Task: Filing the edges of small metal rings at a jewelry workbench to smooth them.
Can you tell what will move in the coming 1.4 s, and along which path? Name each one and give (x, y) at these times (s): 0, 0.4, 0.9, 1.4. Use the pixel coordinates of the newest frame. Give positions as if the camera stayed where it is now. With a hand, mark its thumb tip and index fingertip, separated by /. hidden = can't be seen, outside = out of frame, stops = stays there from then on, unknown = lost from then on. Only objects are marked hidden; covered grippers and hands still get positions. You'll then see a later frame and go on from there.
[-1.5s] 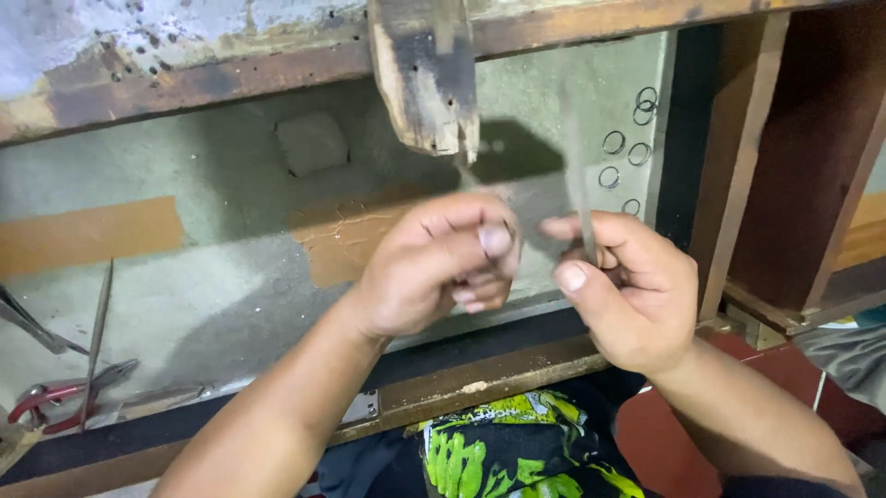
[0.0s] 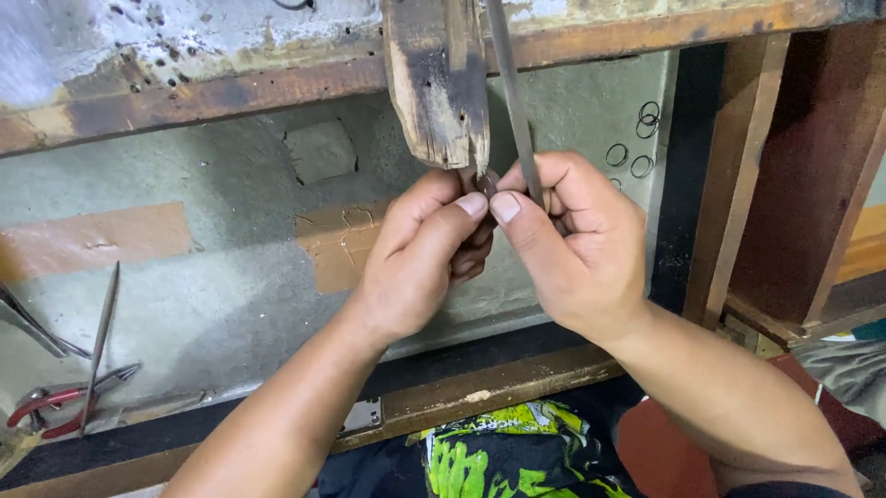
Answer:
long metal hand file: (515, 104) (509, 99) (521, 212) (521, 209)
small metal ring: (486, 184) (479, 186) (480, 169) (458, 172)
left hand: (479, 203)/(461, 231) (463, 185)/(466, 202) (470, 179)/(476, 189) (469, 188)/(472, 191)
right hand: (505, 200)/(505, 197) (501, 202)/(492, 187) (561, 288)/(556, 234) (558, 286)/(551, 234)

